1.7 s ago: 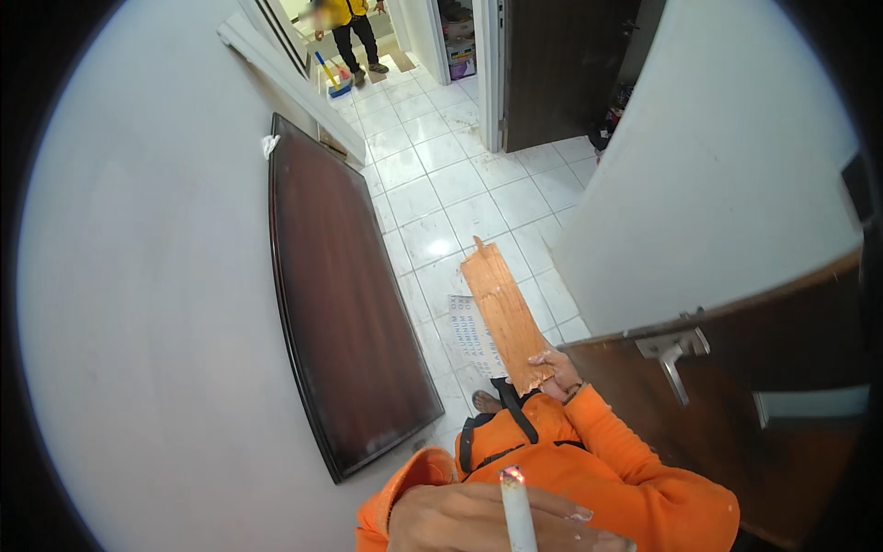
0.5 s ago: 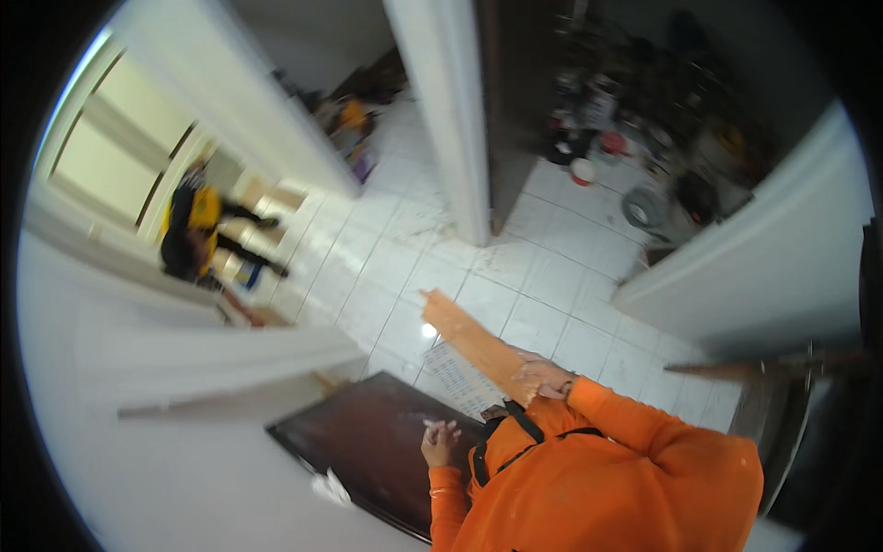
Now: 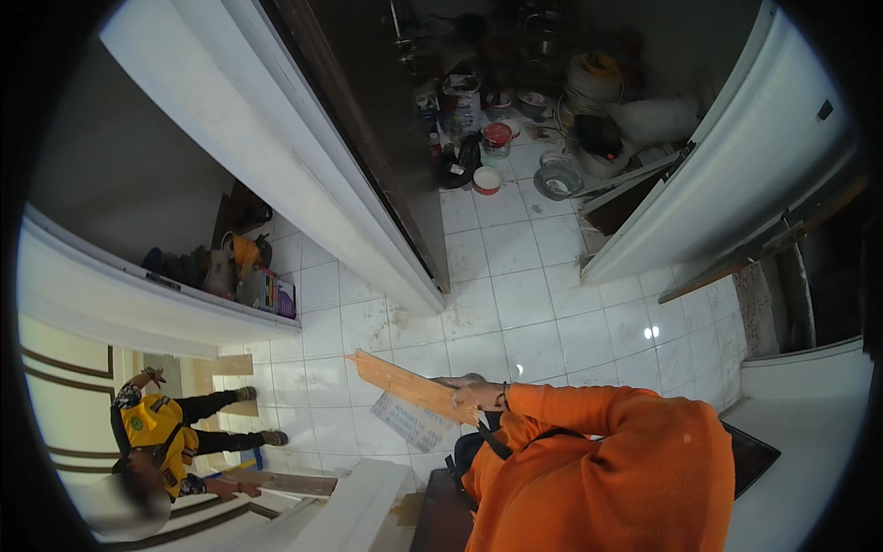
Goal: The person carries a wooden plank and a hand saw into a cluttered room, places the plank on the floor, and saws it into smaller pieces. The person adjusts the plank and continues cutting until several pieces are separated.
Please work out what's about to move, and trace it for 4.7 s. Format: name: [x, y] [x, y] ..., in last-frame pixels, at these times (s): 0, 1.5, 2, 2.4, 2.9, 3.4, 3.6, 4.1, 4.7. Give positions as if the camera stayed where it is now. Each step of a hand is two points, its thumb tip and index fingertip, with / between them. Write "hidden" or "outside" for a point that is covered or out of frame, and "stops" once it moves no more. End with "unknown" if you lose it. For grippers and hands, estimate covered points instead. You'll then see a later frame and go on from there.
wooden plank: [415, 388] [533, 174] [511, 118] [498, 77] [495, 70] [506, 73] [509, 61] [528, 85] [486, 110]
sandpaper sheet: [411, 420] [514, 184] [495, 119] [488, 80] [486, 73] [496, 77] [496, 62] [508, 85] [476, 101]
left hand: [464, 483]/[465, 484] [433, 286]/[433, 293] [423, 183]/[427, 192] [408, 160]/[410, 170] [430, 130]/[430, 141] [455, 112]/[456, 123] [469, 93]/[471, 104] [517, 83]/[513, 88] [502, 118]/[494, 121]
right hand: [452, 401]/[431, 386] [544, 188]/[538, 185] [513, 119]/[508, 123] [498, 79]/[496, 88] [494, 72]/[495, 75] [508, 77]/[508, 81] [516, 66]/[512, 70] [538, 86]/[535, 93] [595, 159]/[599, 158]

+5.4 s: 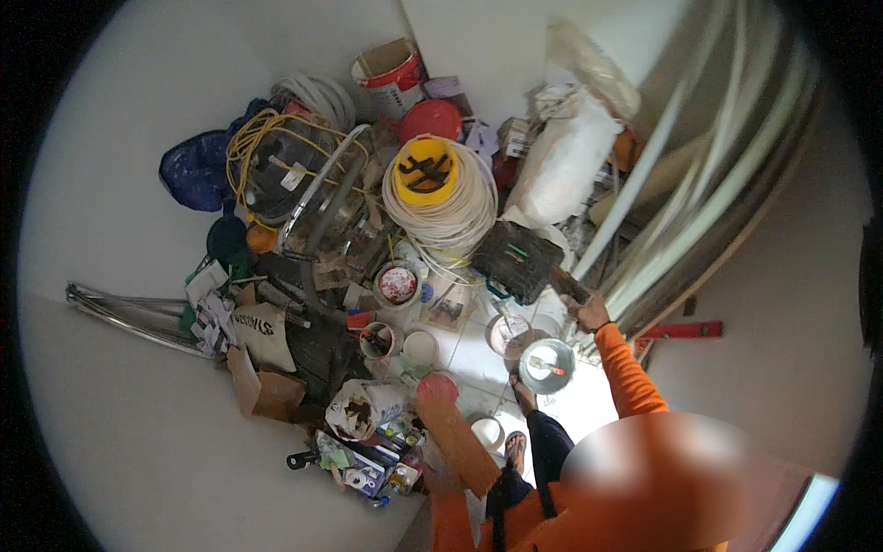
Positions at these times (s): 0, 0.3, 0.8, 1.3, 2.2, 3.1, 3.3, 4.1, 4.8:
wooden plank: [457, 442] [551, 438] [646, 509] [720, 516] [827, 317] [809, 162] [806, 150] [764, 130] [757, 131]
hand saw: [566, 284] [621, 477] outside [757, 541] [858, 312] [831, 154] [826, 142] [805, 134] [771, 138]
sandpaper sheet: [492, 458] [518, 447] [622, 500] hidden hidden [812, 151] [801, 144] hidden hidden
left hand: [456, 440]/[438, 427] [529, 454]/[518, 430] [630, 488]/[632, 470] unknown
right hand: [563, 298]/[569, 292] [600, 444]/[596, 434] [652, 537]/[655, 523] [718, 524]/[717, 522] [829, 328]/[826, 324] [813, 169]/[811, 173] [809, 156]/[807, 160] [792, 150]/[792, 155] [765, 137]/[764, 138]

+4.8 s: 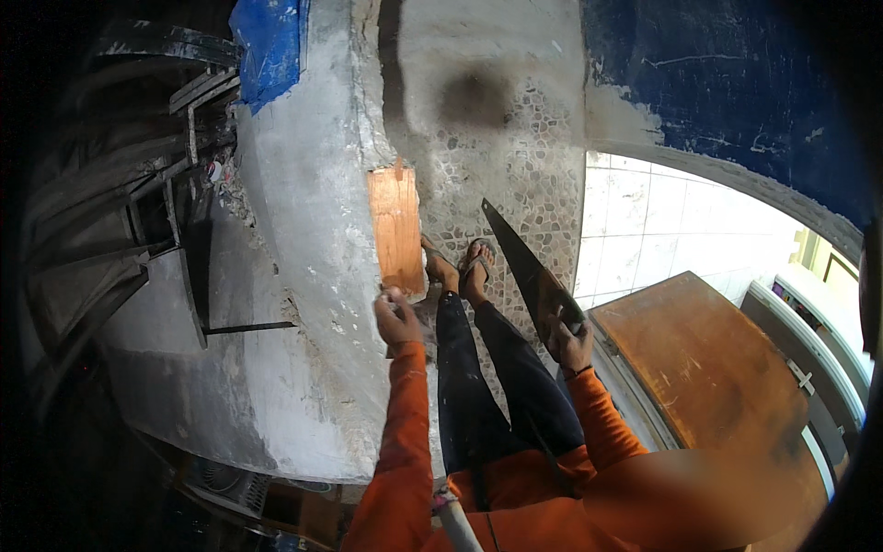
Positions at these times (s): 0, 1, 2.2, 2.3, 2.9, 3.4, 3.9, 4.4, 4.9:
wooden plank: [396, 230] [391, 226] [419, 223] [418, 216] [409, 211] [409, 212] [406, 208] [407, 212] [403, 220]
hand saw: [538, 286] [546, 288] [523, 268] [514, 267] [503, 280] [495, 306] [496, 287] [496, 305] [491, 310]
left hand: [409, 289]/[400, 289] [417, 266]/[387, 254] [409, 253]/[412, 206] [409, 247]/[412, 198] [404, 243]/[403, 197] [414, 231]/[387, 190] [414, 230]/[388, 180] [412, 221]/[385, 180] [408, 216]/[374, 173]
right hand: [555, 318]/[555, 315] [563, 316]/[558, 318] [563, 356]/[563, 352] [549, 357]/[549, 354] [529, 363]/[531, 360] [511, 384]/[514, 373] [517, 369]/[520, 363] [513, 376]/[515, 362] [507, 401]/[511, 387]

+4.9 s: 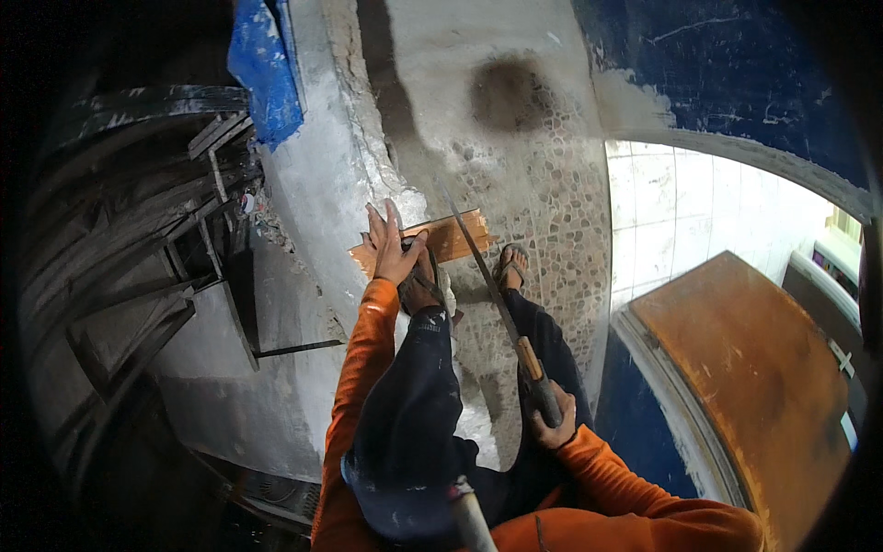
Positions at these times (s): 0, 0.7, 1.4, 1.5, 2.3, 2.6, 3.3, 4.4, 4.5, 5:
wooden plank: [422, 243] [423, 238] [420, 236] [411, 218] [443, 242] stops
hand saw: [510, 324] [493, 338] [502, 320] [502, 316] [520, 296] [510, 296] [457, 301] [459, 310] [446, 308] [451, 319]
left hand: [427, 238]/[388, 201] [431, 226]/[374, 192] [436, 214]/[428, 194] [429, 197]/[419, 178] [424, 212]/[417, 201] [418, 217]/[401, 200] [402, 227]/[404, 213] [451, 312]/[443, 283] [424, 282]/[424, 268] [466, 347]/[440, 303]
right hand: [531, 410]/[534, 397] [500, 417]/[515, 368] [518, 408]/[533, 367] [519, 408]/[538, 366] [528, 380]/[550, 335] [519, 379]/[539, 337] [469, 389]/[482, 341] [463, 394]/[478, 346] [455, 393]/[470, 347] [445, 406]/[471, 354]

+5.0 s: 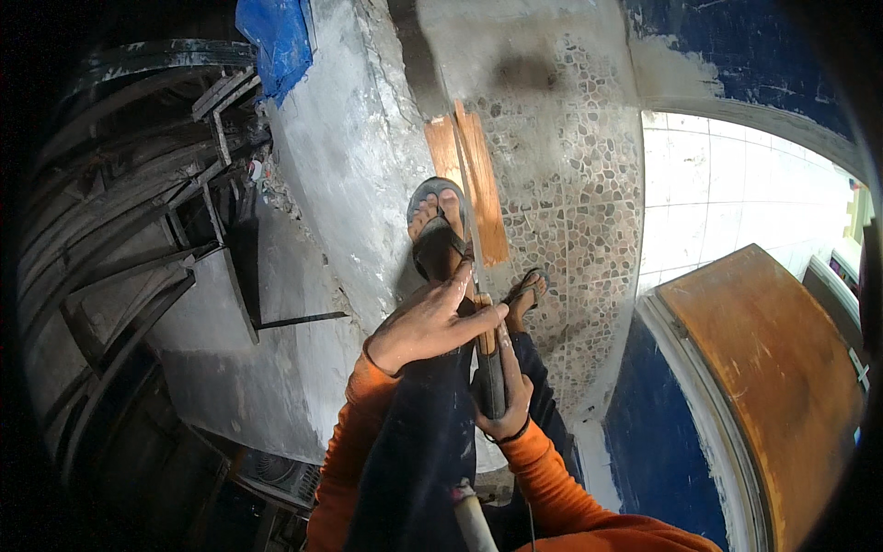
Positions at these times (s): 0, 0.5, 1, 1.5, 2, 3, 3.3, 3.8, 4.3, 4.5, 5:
hand saw: [480, 283] [488, 259] [478, 201] [479, 178] [494, 252] [500, 284] [503, 275] [488, 280] [487, 264] [474, 159] [475, 145]
left hand: [500, 319]/[467, 263] [506, 294]/[470, 238] [428, 215]/[424, 194] [450, 200]/[438, 170] [456, 202]/[447, 169] [487, 204]/[458, 143] [492, 195]/[463, 139] [476, 189]/[459, 148] [441, 207]/[432, 178] [454, 201]/[452, 169] [456, 200]/[456, 166]
right hand: [465, 394]/[504, 329] [480, 376]/[508, 310] [484, 325]/[508, 264] [486, 307]/[504, 250] [503, 371]/[525, 317] [509, 395]/[530, 342] [512, 393]/[534, 334] [487, 383]/[512, 327] [496, 362]/[514, 310] [483, 279]/[507, 227] [483, 254]/[506, 203]

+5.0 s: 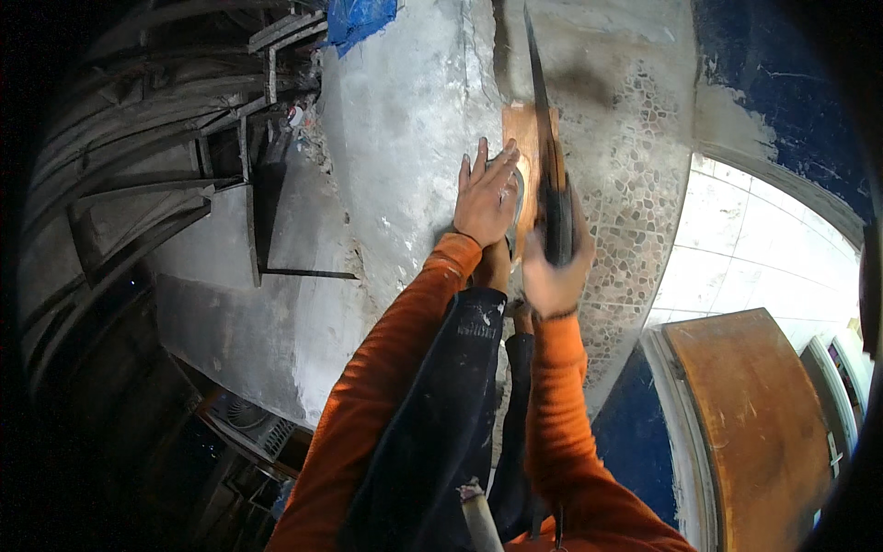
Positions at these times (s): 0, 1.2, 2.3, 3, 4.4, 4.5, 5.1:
wooden plank: [528, 177] [528, 177] [528, 177] [550, 198] [514, 168] [520, 178] [517, 164]
hand saw: [548, 138] [529, 267] [532, 206] [596, 175] [556, 125] [563, 126] [564, 117]
left hand: [508, 187]/[515, 154] [499, 194]/[504, 159] [503, 187]/[506, 156] [535, 183]/[532, 136] [509, 169]/[490, 134] [525, 191]/[498, 143] [520, 154]/[502, 110]
right hand: [531, 244]/[563, 201] [513, 349]/[545, 306] [514, 300]/[548, 258] [572, 267]/[611, 229] [539, 211]/[573, 160] [555, 206]/[583, 154] [561, 180]/[580, 121]

